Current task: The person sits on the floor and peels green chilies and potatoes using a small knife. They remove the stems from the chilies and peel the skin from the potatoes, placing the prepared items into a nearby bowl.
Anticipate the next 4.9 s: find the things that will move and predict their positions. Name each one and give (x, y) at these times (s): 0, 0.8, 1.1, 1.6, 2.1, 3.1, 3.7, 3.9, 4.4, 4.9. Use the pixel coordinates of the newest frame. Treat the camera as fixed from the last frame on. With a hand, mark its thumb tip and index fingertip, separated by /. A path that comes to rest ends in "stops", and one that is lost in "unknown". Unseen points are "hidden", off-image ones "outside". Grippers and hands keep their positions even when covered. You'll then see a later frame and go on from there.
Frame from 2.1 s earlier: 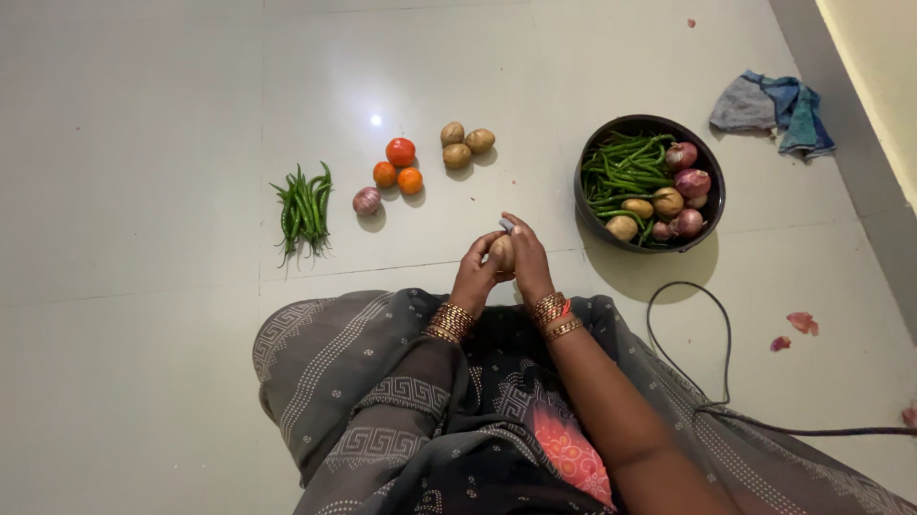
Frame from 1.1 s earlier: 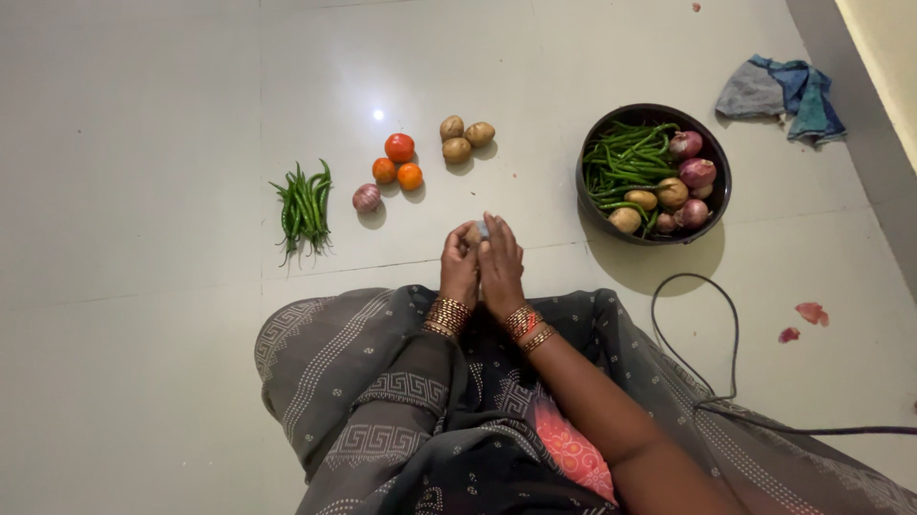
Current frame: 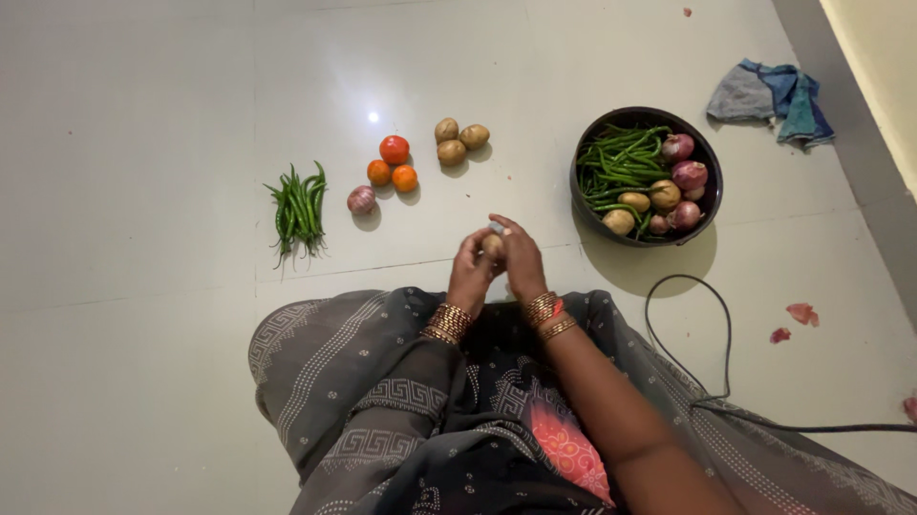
light brown potato: (491, 248) (482, 250) (479, 249) (474, 247) (480, 251) (460, 239) (463, 242) (463, 238) (467, 245) (478, 249)
small blue-grey cloth scrap: (497, 227) (481, 232) (474, 236) (486, 228) (487, 231) (451, 245) (468, 243) (459, 244) (469, 241) (488, 238)
left hand: (492, 242)/(492, 229) (478, 244)/(489, 230) (482, 251)/(485, 236) (459, 235)/(477, 231) (462, 234)/(481, 229) (437, 238)/(470, 233) (454, 234)/(467, 233) (443, 231)/(461, 228) (449, 230)/(471, 237) (452, 226)/(482, 235)
right hand: (509, 229)/(492, 218) (494, 243)/(484, 220) (485, 243)/(475, 223) (488, 244)/(493, 214) (499, 245)/(494, 231) (461, 269)/(456, 246) (477, 255)/(469, 239) (469, 265)/(465, 246) (481, 253)/(472, 236) (496, 238)/(486, 228)

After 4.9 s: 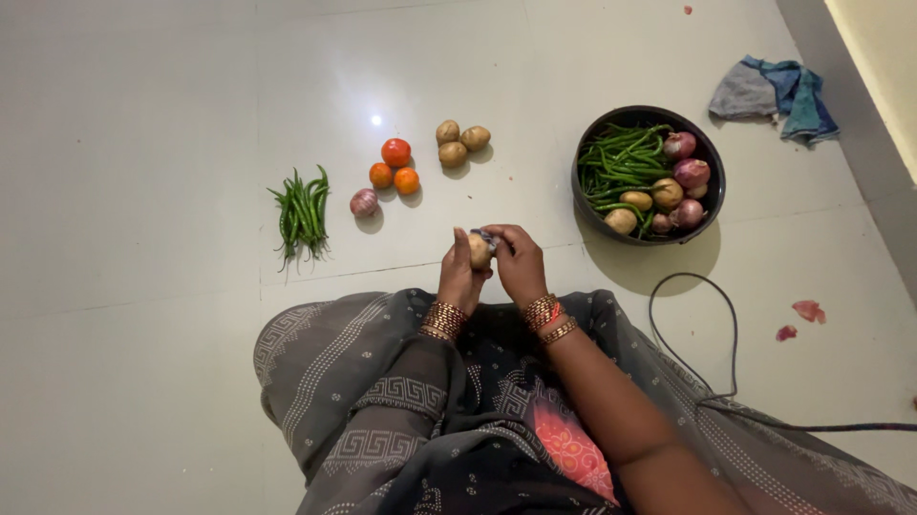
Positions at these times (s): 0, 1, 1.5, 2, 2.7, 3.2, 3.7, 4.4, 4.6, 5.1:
light brown potato: (479, 250) (462, 240) (482, 244) (478, 246) (488, 239) (475, 239) (474, 240) (469, 247) (468, 244) (466, 251)
small blue-grey cloth scrap: (489, 239) (455, 243) (494, 235) (487, 238) (499, 233) (479, 227) (480, 234) (471, 238) stops
left hand: (453, 228)/(483, 236) (429, 234)/(469, 236) (467, 232)/(488, 234) (463, 237)/(483, 228) (483, 239)/(487, 218) (472, 233)/(480, 217) (467, 236)/(476, 217) (456, 235)/(475, 229) stops
right hand: (496, 239)/(486, 228) (468, 265)/(462, 243) (503, 242)/(492, 225) (495, 240)/(487, 224) (507, 237)/(497, 219) (485, 249)/(480, 224) (487, 247)/(482, 226) (477, 255)/(474, 238) stops

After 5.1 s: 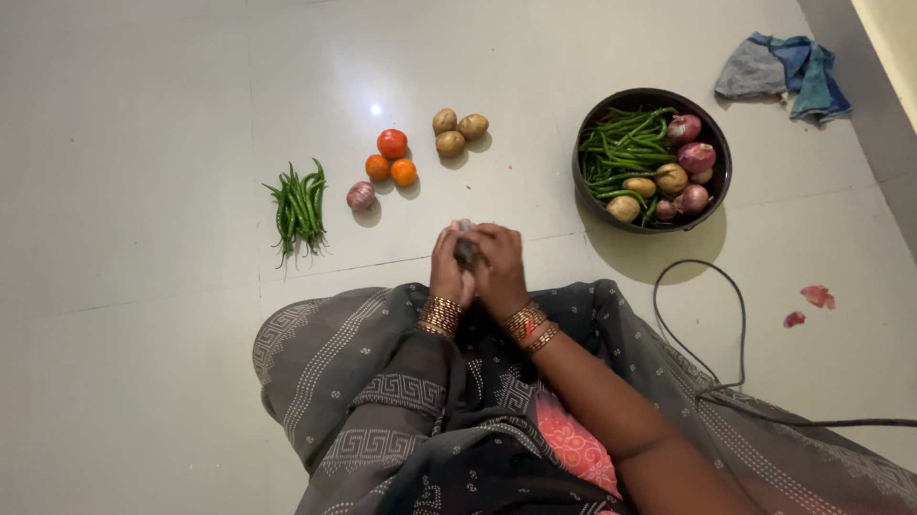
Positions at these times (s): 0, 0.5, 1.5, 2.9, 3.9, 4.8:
small blue-grey cloth scrap: (466, 235) (488, 236) (458, 234) (456, 235) (481, 235) (478, 227)
right hand: (471, 249)/(466, 233) (492, 234)/(483, 225) (472, 261)/(463, 237) (467, 260)/(458, 237) (491, 239)/(480, 221) (490, 238)/(480, 217)

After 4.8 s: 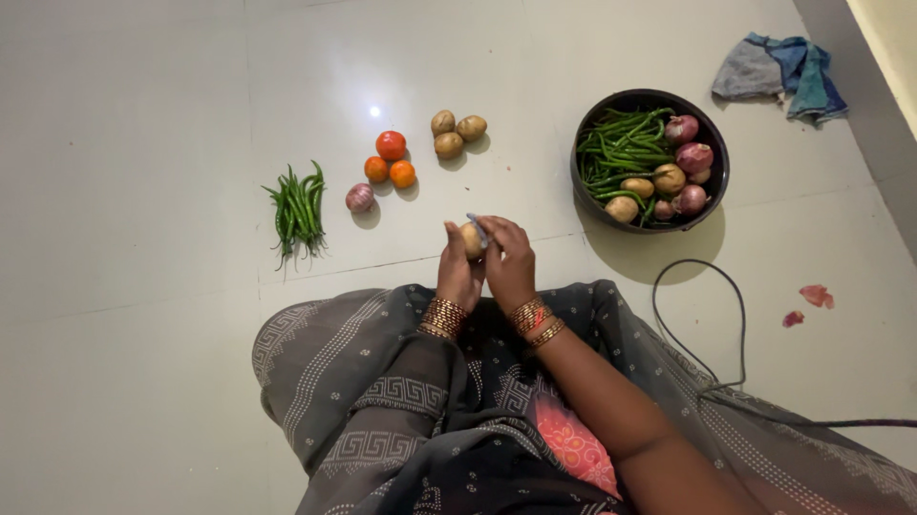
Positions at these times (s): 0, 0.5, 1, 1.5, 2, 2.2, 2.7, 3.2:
left hand: (444, 224)/(483, 227) (457, 223)/(483, 227) (444, 222)/(466, 223) (441, 227)/(473, 226) (466, 224)/(492, 238) (449, 226)/(479, 231) (462, 223)/(492, 241) (453, 223)/(486, 226)
right hand: (490, 238)/(481, 217) (492, 240)/(481, 223) (479, 253)/(465, 233) (480, 243)/(471, 225) (497, 234)/(486, 220) (481, 243)/(471, 225) (499, 231)/(487, 217) (487, 241)/(475, 222)

